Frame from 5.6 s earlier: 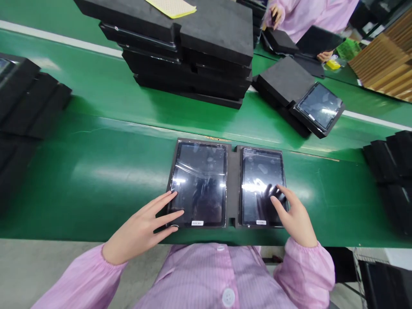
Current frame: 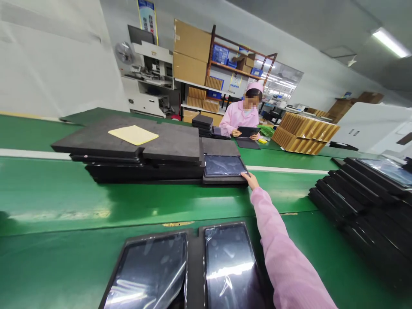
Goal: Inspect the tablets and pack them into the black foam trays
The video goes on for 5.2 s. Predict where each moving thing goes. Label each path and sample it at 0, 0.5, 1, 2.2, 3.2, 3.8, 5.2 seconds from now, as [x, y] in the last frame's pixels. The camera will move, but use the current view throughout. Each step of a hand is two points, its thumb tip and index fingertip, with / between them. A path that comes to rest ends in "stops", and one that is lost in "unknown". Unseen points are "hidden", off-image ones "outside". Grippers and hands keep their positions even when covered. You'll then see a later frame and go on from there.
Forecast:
clear plastic film with white label: [151, 276] outside outside outside [147, 307] outside outside
right hand: [241, 169]/[243, 167] [232, 209]/[234, 194] [168, 295]/[195, 250] unknown

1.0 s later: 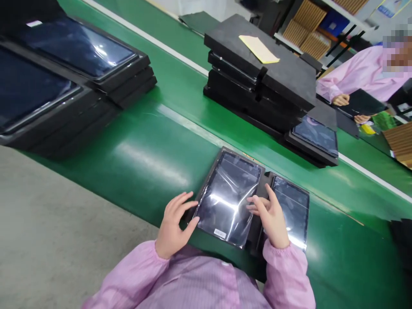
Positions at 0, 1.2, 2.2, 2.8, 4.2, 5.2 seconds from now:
clear plastic film with white label: [229, 197] [166, 238] [225, 190] [214, 187] [220, 187] [224, 193]
left hand: [191, 215]/[197, 205] [189, 214]/[193, 197] [227, 232]/[230, 220] [207, 223]/[195, 233] [198, 204]/[192, 209] [258, 253]/[267, 245]
right hand: [251, 194]/[261, 182] [192, 290]/[186, 291] [254, 224]/[246, 206] [299, 236]/[298, 227] [239, 244]/[230, 244] [305, 256]/[299, 247]

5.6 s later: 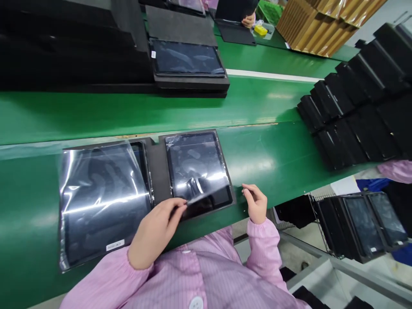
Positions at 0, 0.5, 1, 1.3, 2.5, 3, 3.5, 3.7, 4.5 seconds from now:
black tablet: [106, 199] [106, 199] [106, 199] [106, 199] [106, 199] [106, 199] [101, 203] [99, 204] [89, 211]
black tablet: [198, 172] [198, 172] [198, 172] [198, 172] [201, 178] [210, 173] [130, 208] [126, 199] [114, 197]
clear plastic film with white label: [197, 167] [185, 164] [199, 175] [195, 177] [202, 179] [216, 172] [133, 207] [128, 198] [115, 197]
left hand: [184, 207]/[182, 208] [162, 199]/[160, 212] [168, 200]/[167, 186] [177, 204]/[161, 176] [175, 205]/[168, 182] [189, 192]/[187, 169] [69, 233]/[89, 203] [43, 231]/[60, 209] [62, 216]/[47, 208]
right hand: [244, 189]/[238, 188] [241, 187]/[235, 187] [229, 172]/[219, 183] [210, 178]/[204, 183] [225, 175]/[230, 162] [222, 174]/[226, 165] [122, 208]/[135, 197] [117, 198]/[137, 193] [146, 182]/[161, 194]

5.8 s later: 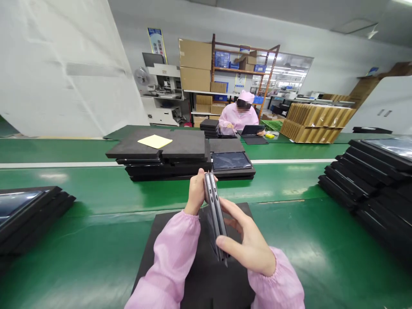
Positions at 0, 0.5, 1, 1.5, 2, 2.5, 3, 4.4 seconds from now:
black tablet: [218, 215] [219, 220] [226, 217] [224, 218] [225, 220] [225, 236] [228, 242] [234, 248]
black tablet: [212, 216] [213, 221] [217, 218] [216, 220] [216, 222] [215, 238] [218, 244] [223, 249]
clear plastic film with white label: hidden hidden [212, 223] [210, 224] [210, 226] [210, 240] [212, 245] [217, 249]
left hand: [205, 165]/[215, 184] [210, 165]/[221, 183] [211, 163]/[220, 181] [212, 163]/[223, 182] [213, 163]/[223, 184] [221, 172]/[228, 194] [225, 176]/[227, 198] [231, 182]/[230, 204]
right hand: [212, 242]/[213, 199] [221, 234]/[215, 202] [229, 226]/[221, 202] [227, 235]/[219, 202] [221, 259]/[218, 202] [224, 270]/[219, 217] [230, 261]/[224, 222] [231, 255]/[230, 231]

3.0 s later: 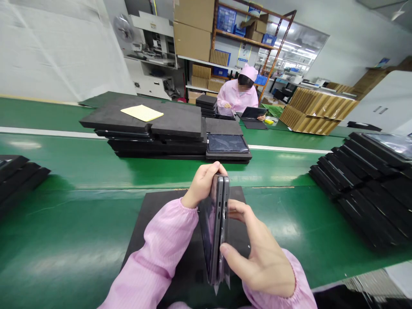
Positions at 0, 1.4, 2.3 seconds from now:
black tablet: [225, 227] [230, 233] [235, 242]
black tablet: [214, 228] [219, 233] [223, 241]
clear plastic film with white label: [207, 229] [212, 234] [216, 241]
left hand: [226, 159]/[225, 183] [232, 166]/[228, 189] [236, 171]/[231, 193]
right hand: [225, 244]/[221, 207] [226, 240]/[227, 216] [235, 250]/[232, 225]

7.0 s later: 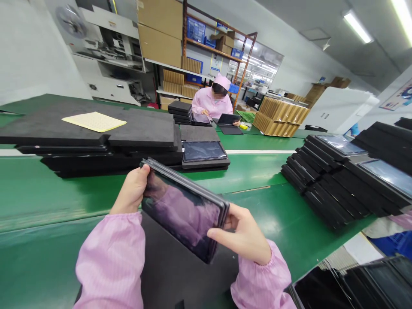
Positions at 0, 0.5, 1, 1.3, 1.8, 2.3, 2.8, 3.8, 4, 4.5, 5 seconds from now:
black tablet: [187, 206] [178, 204] [178, 213] [179, 212] [182, 213] [182, 213] [185, 208] [183, 213] [183, 213] [185, 217] [187, 229]
black tablet: [182, 211] [172, 210] [173, 216] [174, 216] [176, 217] [176, 219] [178, 213] [177, 217] [177, 217] [178, 221] [180, 233]
clear plastic film with white label: [180, 213] [170, 213] [171, 219] [171, 222] [173, 224] [172, 226] [174, 222] [172, 225] [172, 225] [174, 228] [176, 239]
left hand: [156, 164]/[152, 175] [160, 173]/[152, 179] [147, 156]/[164, 168] [149, 156]/[164, 168] [153, 158]/[166, 167] [154, 160]/[168, 169] [155, 157]/[166, 168] [154, 157]/[168, 167] [155, 157]/[169, 167] [160, 159]/[173, 169] [166, 170]/[181, 177]
right hand: [204, 238]/[205, 220] [204, 255]/[193, 236] [196, 285]/[179, 229] [196, 285]/[181, 231] [202, 264]/[184, 236] [205, 259]/[181, 235] [196, 231]/[190, 245] [199, 235]/[180, 234] [200, 236]/[182, 233] [203, 250]/[184, 240] [196, 245]/[183, 207]

